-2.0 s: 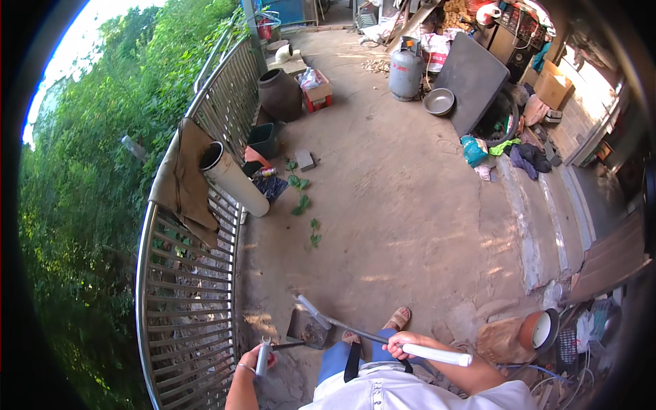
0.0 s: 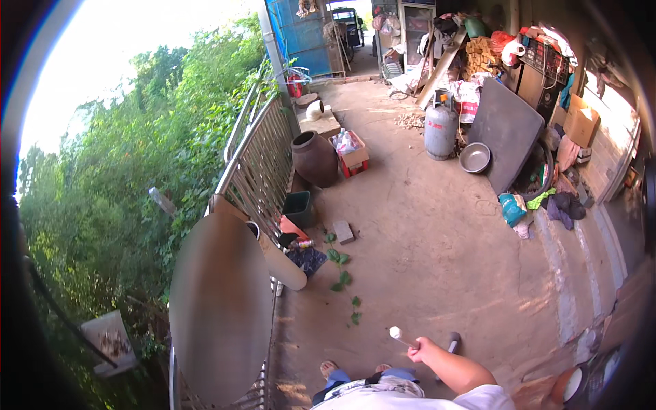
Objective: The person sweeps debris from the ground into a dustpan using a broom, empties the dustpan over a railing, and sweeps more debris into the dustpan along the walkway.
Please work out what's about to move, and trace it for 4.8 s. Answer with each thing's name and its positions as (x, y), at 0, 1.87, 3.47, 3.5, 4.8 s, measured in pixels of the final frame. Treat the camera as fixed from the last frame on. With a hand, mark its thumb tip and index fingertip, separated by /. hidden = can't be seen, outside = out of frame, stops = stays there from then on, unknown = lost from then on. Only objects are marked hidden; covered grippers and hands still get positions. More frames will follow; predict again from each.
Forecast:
broom with white grip: (428, 351) (506, 293) (475, 142) (476, 142) (456, 151)
long-handled dark dustpan: (109, 344) (350, 239) (426, 147) (425, 147) (410, 143)
left hand: (35, 209)/(37, 221) (260, 3)/(254, 10) (399, 136)/(398, 138) (399, 137)/(398, 139) (386, 142)/(384, 149)
right hand: (414, 343)/(413, 343) (507, 294)/(510, 299) (476, 145)/(478, 145) (480, 145)/(481, 145) (452, 155)/(453, 157)

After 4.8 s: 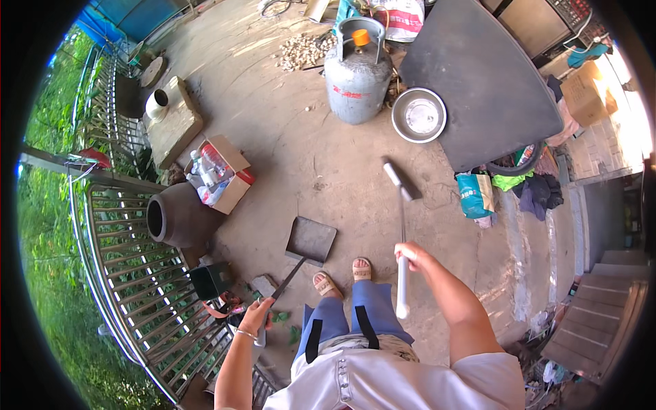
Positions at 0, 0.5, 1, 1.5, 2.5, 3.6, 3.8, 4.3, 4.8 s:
broom with white grip: (403, 234) (387, 221) (372, 256) (353, 242) (409, 300) (351, 138) (322, 97) (257, 29) (241, 8)
long-handled dark dustpan: (311, 242) (297, 243) (285, 250) (279, 254) (314, 266) (263, 105) (243, 63) (196, 32) (189, 20)
left hand: (270, 299)/(273, 304) (269, 295)/(266, 301) (270, 292)/(269, 300) (274, 296)/(274, 303) (268, 290)/(267, 296) (210, 183)/(208, 182) (198, 133)/(197, 132) (176, 65)/(175, 66) (167, 41)/(166, 41)
right hand: (396, 252)/(398, 255) (393, 248)/(394, 244) (397, 273)/(398, 268) (364, 265)/(371, 257) (397, 313)/(397, 318) (365, 159)/(369, 161) (335, 114)/(337, 115) (265, 32)/(267, 34) (245, 9)/(248, 8)

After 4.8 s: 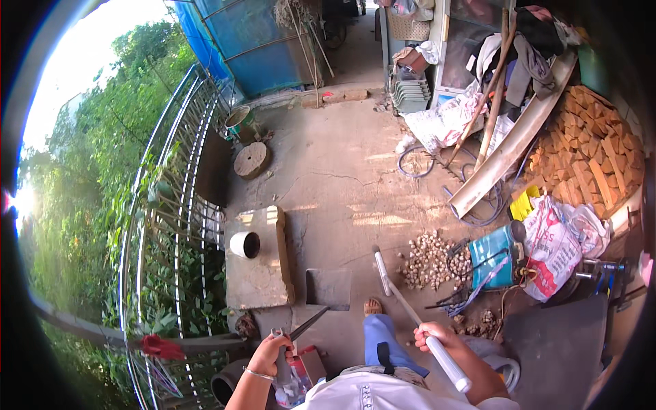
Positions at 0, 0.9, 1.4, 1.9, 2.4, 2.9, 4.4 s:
broom with white grip: (412, 314) (357, 140) (322, 102) (294, 80) (284, 89) (303, 80) (292, 74)
long-handled dark dustpan: (328, 290) (291, 146) (290, 116) (280, 102) (272, 102) (272, 101) (264, 102)
left hand: (290, 343)/(287, 339) (267, 172)/(265, 172) (268, 130)/(266, 130) (270, 112)/(268, 113) (265, 107)/(263, 109) (263, 104)/(262, 106) (260, 105)/(259, 105)
right hand: (419, 329)/(422, 331) (357, 151)/(360, 153) (327, 106)/(328, 107) (298, 82)/(301, 82) (286, 92)/(287, 94) (311, 77)/(313, 79) (298, 73)/(299, 72)

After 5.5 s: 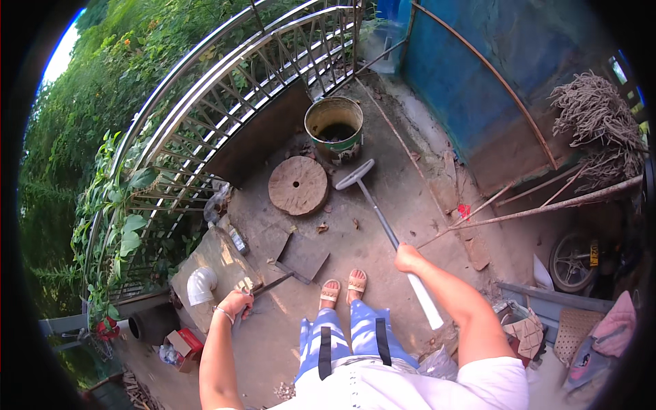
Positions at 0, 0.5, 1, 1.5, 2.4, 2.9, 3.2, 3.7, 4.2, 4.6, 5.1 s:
broom with white grip: (391, 234) (385, 237) (410, 252) (414, 259) (423, 258) (401, 269) (380, 289) (399, 285) (345, 332) (392, 293) (391, 328)
long-handled dark dustpan: (302, 258) (298, 257) (294, 254) (296, 252) (308, 246) (306, 249) (304, 252) (301, 257) (290, 269) (290, 277) (293, 278)
pile of dry leaves: (343, 176) (346, 211) (343, 229) (343, 229) (343, 229) (343, 229) (331, 237) (306, 251) (290, 268) (290, 275) (293, 278)
left hand: (252, 301)/(251, 302) (249, 299)/(246, 297) (239, 288)/(235, 287) (238, 285)/(235, 284) (243, 288)/(242, 284) (240, 278)/(241, 276) (247, 272)/(244, 273) (247, 276)/(245, 276) (238, 285)/(235, 286) (226, 307)/(225, 305) (224, 295)/(224, 294)
right hand: (403, 258)/(404, 248) (389, 258)/(390, 255) (418, 282)/(418, 278) (430, 286)/(428, 283) (432, 282)/(430, 280) (392, 289)/(394, 291) (388, 313)/(387, 312) (397, 309)/(401, 311) (354, 360)/(352, 357) (377, 311)/(379, 311) (390, 347)/(390, 345)

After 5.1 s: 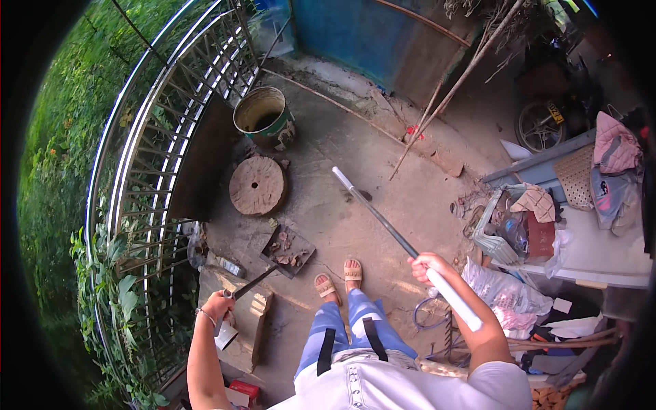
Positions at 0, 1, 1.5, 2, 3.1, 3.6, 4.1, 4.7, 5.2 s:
broom with white grip: (404, 244) (413, 258) (379, 278) (355, 284) (342, 284) (318, 291) (330, 289) (341, 313) (355, 327)
long-handled dark dustpan: (288, 251) (291, 251) (287, 254) (280, 262) (285, 298) (282, 306) (278, 309) (280, 312) (297, 306)
pile of dry leaves: (288, 250) (290, 249) (286, 252) (278, 260) (281, 299) (278, 306) (276, 308) (280, 312) (296, 309)
left hand: (234, 303)/(233, 302) (235, 295)/(234, 294) (234, 289)/(231, 290) (238, 301)/(235, 302) (261, 350)/(260, 350) (267, 355)/(264, 355) (266, 359)/(263, 357) (264, 355)/(262, 357) (272, 363)/(271, 362)
right hand: (414, 262)/(414, 261) (420, 283)/(419, 281) (396, 294)/(392, 294) (364, 305)/(365, 305) (374, 300)/(378, 298) (337, 303)/(340, 299) (351, 299)/(352, 296) (366, 324)/(365, 323) (367, 340)/(372, 340)

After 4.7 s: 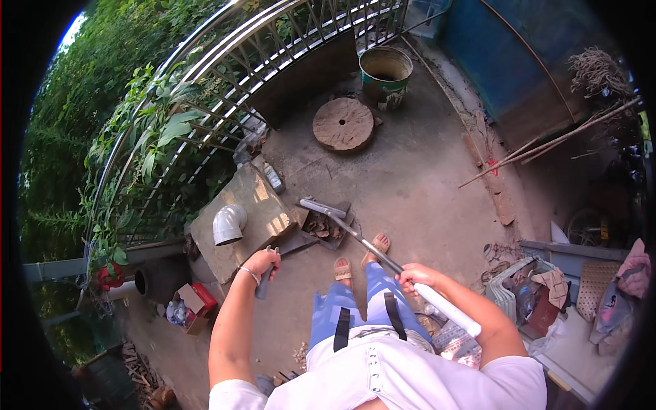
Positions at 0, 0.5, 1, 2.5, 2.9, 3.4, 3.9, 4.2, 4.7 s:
broom with white grip: (384, 258) (388, 279) (440, 319) (564, 250) (571, 216) (588, 228) (588, 209) (586, 197) (594, 186)
long-handled dark dustpan: (327, 227) (343, 232) (373, 250) (528, 236) (540, 221) (563, 212) (582, 202) (587, 200) (589, 193)
red wrapper scrap: (492, 166) (492, 166) (492, 166) (492, 166) (504, 170) (550, 188) stops
pile of dry leaves: (324, 228) (340, 233) (372, 249) (527, 234) (539, 219) (562, 210) (582, 201) (587, 198) (589, 191)
left hand: (280, 260)/(277, 261) (281, 273)/(280, 270) (313, 281)/(313, 278) (502, 252)/(501, 250) (530, 248)/(529, 245) (557, 232)/(556, 229) (579, 219)/(579, 216) (583, 208)/(582, 206) (586, 197)/(585, 196)
right hand: (401, 281)/(399, 280) (390, 298)/(394, 300) (433, 344)/(434, 341) (563, 253)/(563, 259) (576, 221)/(576, 225) (590, 232)/(589, 234) (586, 211)/(586, 213) (587, 200)/(587, 202) (592, 191)/(593, 194)

